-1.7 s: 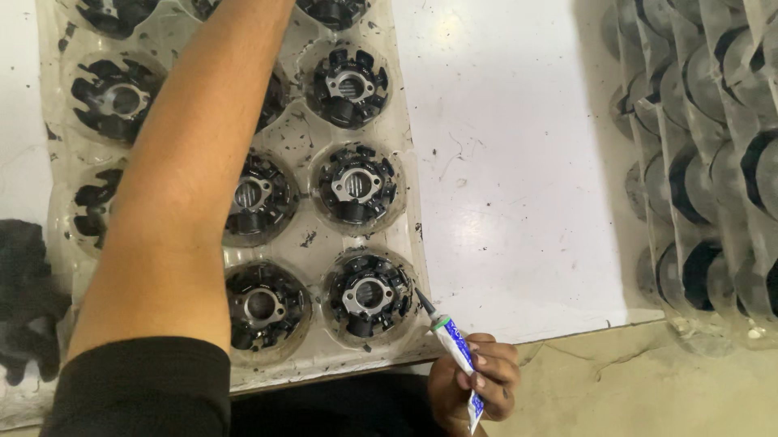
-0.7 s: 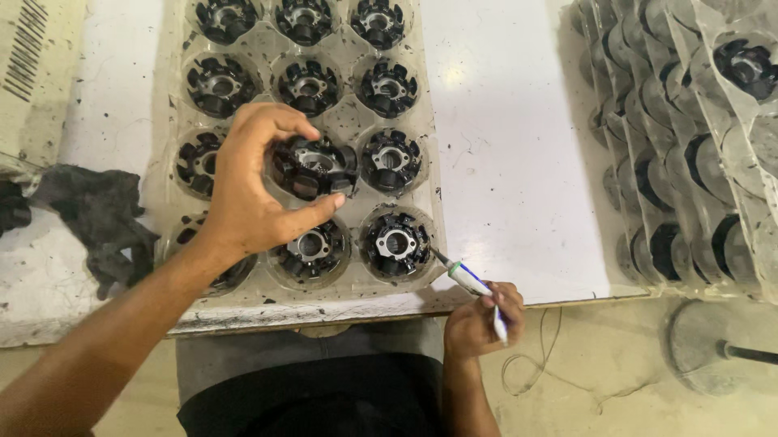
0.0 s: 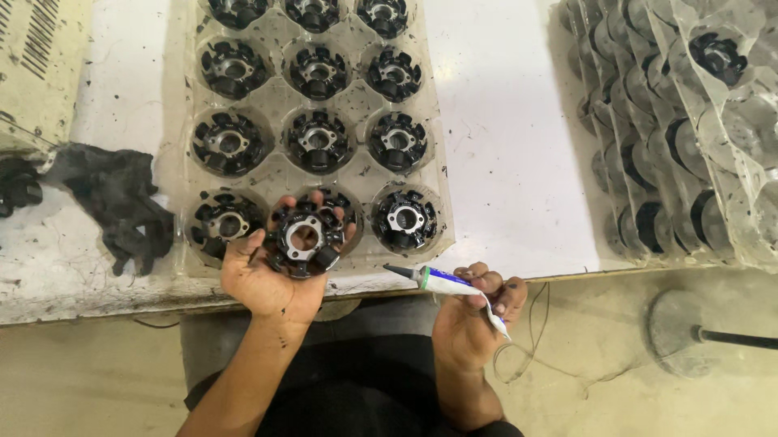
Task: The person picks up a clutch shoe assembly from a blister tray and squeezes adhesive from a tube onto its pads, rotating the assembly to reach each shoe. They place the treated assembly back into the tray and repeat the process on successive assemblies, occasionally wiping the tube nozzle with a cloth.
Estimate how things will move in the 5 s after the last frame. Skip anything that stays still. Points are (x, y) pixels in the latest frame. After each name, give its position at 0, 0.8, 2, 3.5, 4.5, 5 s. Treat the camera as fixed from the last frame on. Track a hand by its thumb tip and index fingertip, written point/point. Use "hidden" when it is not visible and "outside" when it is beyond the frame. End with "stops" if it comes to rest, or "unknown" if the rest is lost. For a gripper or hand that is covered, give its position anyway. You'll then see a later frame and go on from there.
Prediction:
blue and white adhesive tube: (455, 285) (420, 294) (441, 356) (425, 360) (424, 427) (399, 385)
black clutch shoe assembly: (304, 238) (279, 281) (312, 295) (306, 310) stops
left hand: (253, 232)/(288, 198) (249, 292)/(267, 244) (306, 321)/(324, 272) (269, 323)/(300, 282) (257, 299)/(304, 261) (267, 300)/(306, 260)
right hand: (476, 297)/(496, 305) (443, 276)/(447, 267) (462, 393)/(498, 395) (436, 392)/(478, 408) outside (402, 410)/(427, 416)

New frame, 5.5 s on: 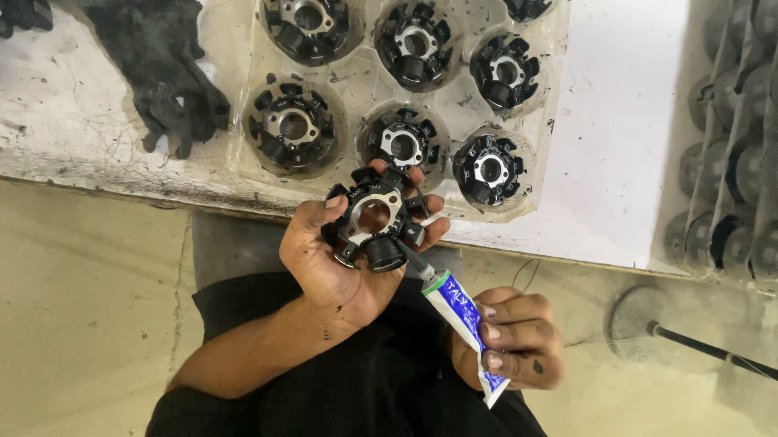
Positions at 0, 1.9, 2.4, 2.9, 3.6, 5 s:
blue and white adhesive tube: (462, 320) (569, 207) (560, 214) (578, 226) (277, 230) (110, 90)
right hand: (474, 346)/(492, 351) (536, 268)/(543, 282) (528, 255)/(540, 275) (569, 239)/(576, 237) (336, 270)/(347, 250) (575, 194)/(585, 193)

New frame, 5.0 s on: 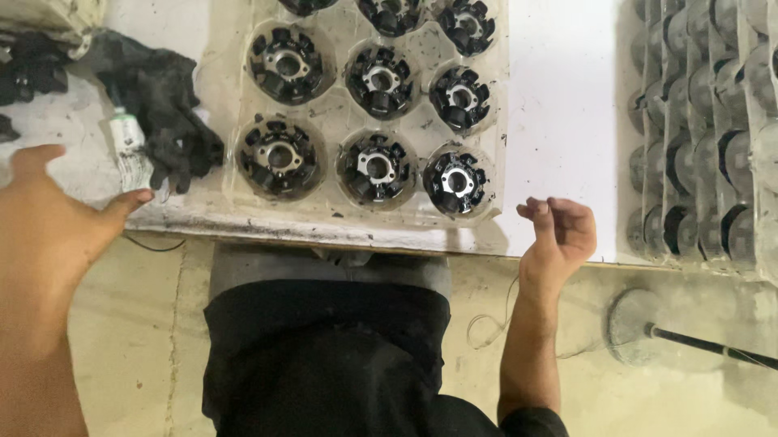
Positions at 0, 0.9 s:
clear blister tray of assemblies: (377, 85) (346, 9)
left hand: (144, 191)/(65, 152) (199, 232)/(177, 227)
right hand: (543, 203)/(552, 202) outside

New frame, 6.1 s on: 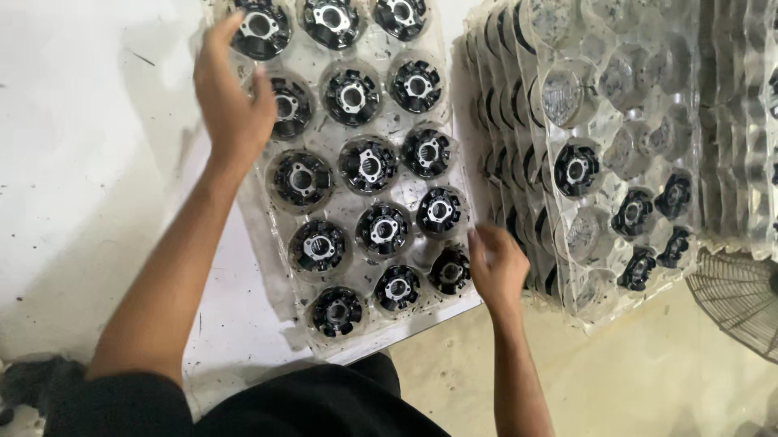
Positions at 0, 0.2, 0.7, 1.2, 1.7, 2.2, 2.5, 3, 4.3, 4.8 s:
blue and white adhesive tube: hidden outside outside outside outside outside outside (305, 423) (342, 408) outside
black clutch shoe assembly: (337, 312) (337, 312) (316, 326) (214, 390) (191, 412) (191, 412) (191, 412) (191, 412) outside outside
black clutch shoe assembly: (319, 246) (319, 246) (300, 258) (188, 314) (163, 361) stops
clear blister tray of assemblies: (367, 165) (367, 165) (340, 177) (238, 279) (217, 418) stops
right hand: (467, 228)/(478, 227) (442, 156)/(462, 145) (419, 158)/(428, 147) (340, 230)/(348, 201) (343, 314)/(351, 294) (303, 407)/(301, 408) (273, 435)/outside (315, 411)/(325, 415) (348, 418)/(363, 411) outside

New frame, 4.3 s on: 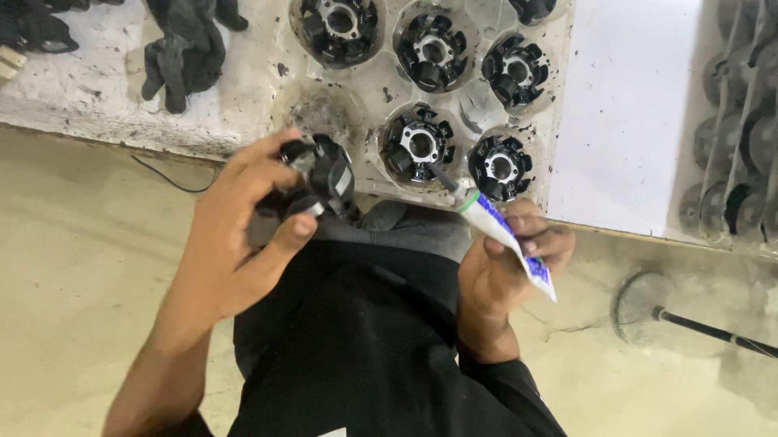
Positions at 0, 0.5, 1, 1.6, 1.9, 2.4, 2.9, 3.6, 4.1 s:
blue and white adhesive tube: (498, 231) (441, 292) (429, 316) (428, 313) (437, 304) (467, 307) (452, 303) (447, 308) (447, 309)
black clutch shoe assembly: (314, 180) (319, 209) (338, 226) (337, 223) (331, 220) (328, 204) (354, 218) (367, 218) (365, 216)
left hand: (311, 222)/(295, 187) (265, 208)/(311, 158) (282, 196)/(333, 173) (284, 194)/(333, 174) (276, 191)/(329, 171) (294, 204)/(321, 162) (359, 235)/(369, 194) (363, 228)/(378, 199) (344, 215)/(367, 191)
right hand: (512, 239)/(529, 244) (421, 307)/(468, 307) (405, 325)/(455, 332) (412, 325)/(457, 333) (429, 313)/(471, 319) (478, 335)/(504, 334) (456, 324)/(489, 324) (442, 319)/(486, 338) (446, 320)/(485, 339)

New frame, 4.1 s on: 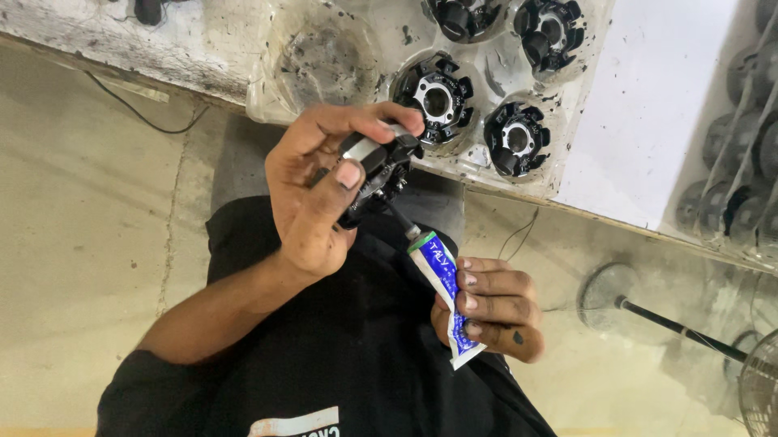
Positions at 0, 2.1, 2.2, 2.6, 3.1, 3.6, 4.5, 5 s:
blue and white adhesive tube: (445, 285) (496, 201) (492, 200) (482, 268) (460, 277) (462, 283) (503, 261) (463, 269)
black clutch shoe assembly: (371, 174) (321, 70) stops
black clutch shoe assembly: hidden hidden outside (366, 108) (378, 166) (385, 170) (372, 157) (357, 159)
right hand: (443, 298)/(481, 320) (519, 204)/(522, 190) (514, 208)/(525, 207) (483, 298)/(519, 298) (451, 306)/(499, 316) (456, 303)/(501, 323) (505, 287)/(541, 287) (482, 318)/(500, 296)

